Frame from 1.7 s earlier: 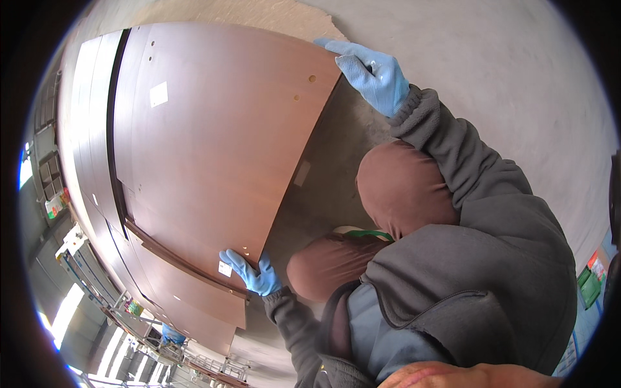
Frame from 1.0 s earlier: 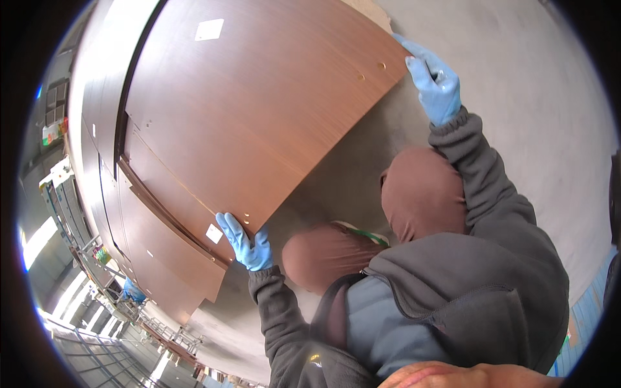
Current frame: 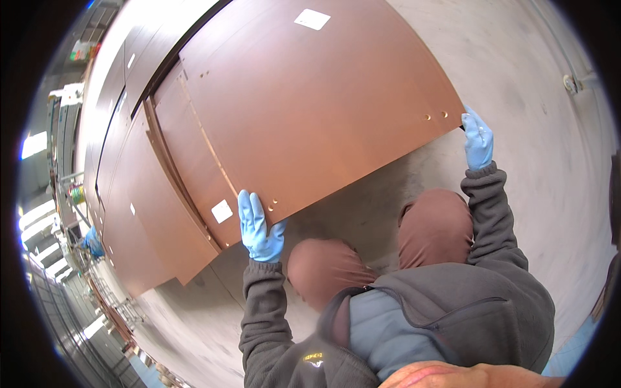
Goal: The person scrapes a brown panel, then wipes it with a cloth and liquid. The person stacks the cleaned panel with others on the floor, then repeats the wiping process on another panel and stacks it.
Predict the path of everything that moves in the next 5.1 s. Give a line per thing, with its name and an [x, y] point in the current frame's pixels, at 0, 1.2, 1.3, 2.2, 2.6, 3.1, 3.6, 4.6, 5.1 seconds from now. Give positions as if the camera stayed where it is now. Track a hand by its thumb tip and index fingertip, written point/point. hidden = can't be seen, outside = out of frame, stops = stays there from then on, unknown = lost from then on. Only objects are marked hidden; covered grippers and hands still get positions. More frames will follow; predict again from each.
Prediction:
large brown panel with drilled holes and label: [325, 100] [304, 108] [301, 109] [275, 84] stops
medium plain brown panel: [167, 209] [167, 209] [167, 209] [175, 212] [161, 214] [98, 246] outside outside [168, 379]
left hand: [285, 215]/[254, 194] [283, 218]/[259, 194] [284, 217]/[259, 193] [200, 265]/[213, 258] [182, 265]/[194, 259] [106, 291]/[114, 281] outside outside [187, 387]/[188, 383]
right hand: [465, 114]/[458, 104] outside outside [414, 31]/[413, 7] [520, 167]/[517, 130] [500, 354]/[514, 289] [415, 324]/[429, 287] [151, 316]/[155, 306] [125, 325]/[126, 320]

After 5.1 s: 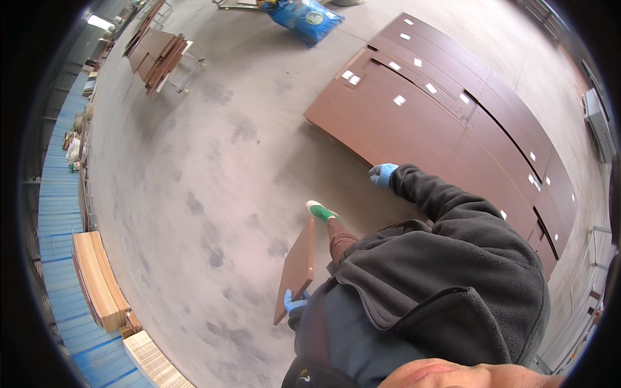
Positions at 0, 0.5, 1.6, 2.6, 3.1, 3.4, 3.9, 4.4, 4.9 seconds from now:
medium plain brown panel: [297, 270] [193, 159] [175, 11] outside outside outside outside outside outside
left hand: [288, 291]/[295, 287] [197, 181]/[202, 180] [167, 26]/[172, 26] outside outside outside outside outside outside
right hand: [374, 179]/[374, 174] [350, 152]/[359, 154] [221, 5]/[224, 14] outside outside outside stops

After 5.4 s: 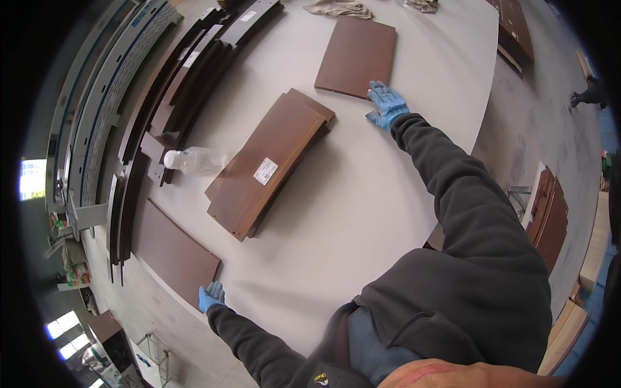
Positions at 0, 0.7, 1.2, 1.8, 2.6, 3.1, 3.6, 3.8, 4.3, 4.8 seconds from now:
medium plain brown panel: [177, 254] [160, 244] stops
smaller plain brown panel: [356, 57] [414, 148] [438, 159] [358, 167] [190, 268] stops
stack of narrow brown panels: [268, 168] [268, 168] [268, 168] [268, 168] [268, 168] [266, 165] [263, 165] [261, 184] [298, 239] [271, 206]
left hand: [200, 283]/[212, 278] [400, 201]/[378, 176] [423, 203]/[407, 179] [338, 240]/[340, 241] [189, 300]/[195, 290] [181, 277]/[178, 281] [225, 202]/[225, 202] [222, 218]/[221, 217] [257, 276]/[251, 273] [226, 232]/[226, 229]
right hand: [371, 114]/[371, 91] [435, 181]/[441, 162] [451, 180]/[450, 196] [423, 187]/[407, 186] [329, 129]/[339, 112] [302, 116]/[318, 106] [299, 121]/[317, 110] [298, 139]/[304, 133] [344, 197]/[344, 187] [328, 167]/[327, 158]

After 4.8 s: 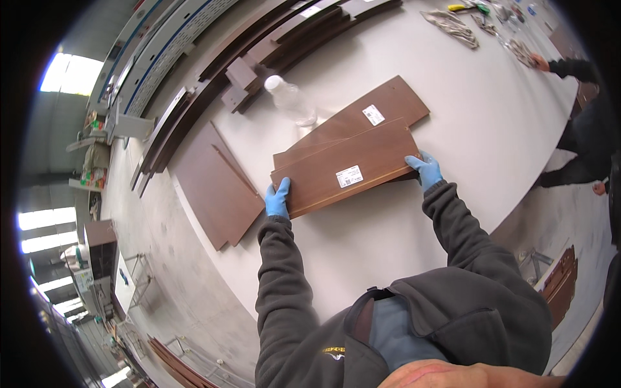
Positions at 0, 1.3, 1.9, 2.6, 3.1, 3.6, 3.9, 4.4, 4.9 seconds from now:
stack of narrow brown panels: [344, 170] [308, 255] stops
long narrow brown panel with label: [364, 116] [380, 136] [469, 192] [486, 171] [516, 127] [543, 112] [547, 112] [550, 112] [551, 105]
left hand: [286, 178]/[283, 177] [238, 280]/[227, 281] [441, 226]/[422, 199] [468, 203]/[452, 172] [512, 154]/[497, 125] [541, 130]/[528, 105] [539, 116]/[526, 98] [482, 61]/[466, 48] [450, 39]/[443, 39]
right hand: [406, 157]/[406, 149] [385, 164]/[384, 137] [483, 216]/[486, 196] [501, 194]/[503, 174] [549, 183]/[553, 172] [553, 212]/[555, 208] [567, 157]/[568, 148] [550, 106]/[552, 95] [549, 100]/[551, 89]

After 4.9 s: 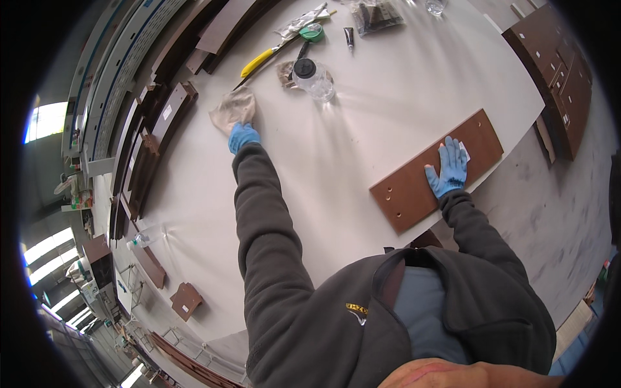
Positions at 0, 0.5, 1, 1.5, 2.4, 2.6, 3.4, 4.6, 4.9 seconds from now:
long narrow brown panel with label: [437, 171] [438, 160] [444, 157] stops
beige cloth rag: [233, 111] [320, 184] [432, 192] [447, 163] [462, 152] [459, 149] [455, 133] [433, 179] [416, 189]
clear plastic bottle with black cap: [313, 80] [313, 80] [313, 80] [313, 80] [313, 80] [313, 80] [421, 184] [418, 239] [409, 249]
left hand: [246, 123]/[241, 123] [268, 184]/[283, 173] [402, 196]/[394, 189] [423, 172]/[419, 161] [453, 168]/[453, 152] [393, 130]/[354, 127] [432, 179]/[419, 174] [413, 207]/[421, 217] [411, 220]/[415, 230]
right hand: [430, 166]/[443, 145] [424, 160]/[436, 135] [431, 162]/[423, 152] [443, 212]/[436, 179] [442, 158]/[433, 154] [461, 136]/[449, 133] [454, 131]/[442, 129] [431, 172]/[416, 177] [415, 181]/[402, 184]

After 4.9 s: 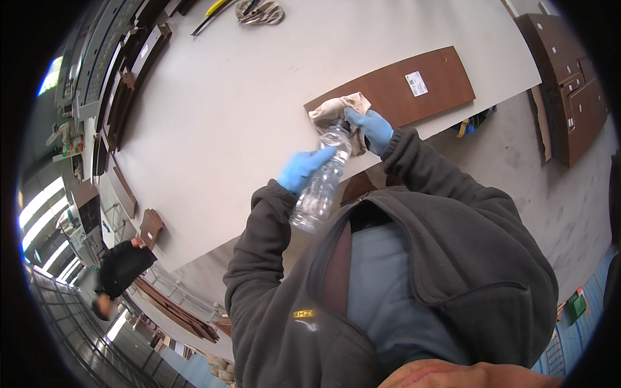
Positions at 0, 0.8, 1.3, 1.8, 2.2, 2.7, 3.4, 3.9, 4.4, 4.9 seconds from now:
beige cloth rag: [341, 114] [401, 91] [368, 106] [345, 140] [364, 136] [345, 133] [452, 60] [431, 62] [446, 50] [454, 56]
clear plastic bottle with black cap: [321, 178] [235, 85] stops
left hand: [330, 147]/[340, 161] [250, 80]/[226, 76] [348, 154]/[319, 133] [328, 148]/[314, 133] [321, 114]/[318, 95] [317, 117]/[317, 98] [332, 133]/[314, 98] [330, 134]/[313, 98] [326, 133]/[311, 98] unknown
right hand: [346, 109]/[333, 112] [380, 91]/[385, 75] [352, 110]/[349, 98] [345, 156]/[328, 150] [361, 147]/[353, 139] [344, 139]/[332, 128] [445, 65]/[443, 55] [428, 76]/[422, 62] [441, 60]/[438, 48] [451, 65]/[451, 50]

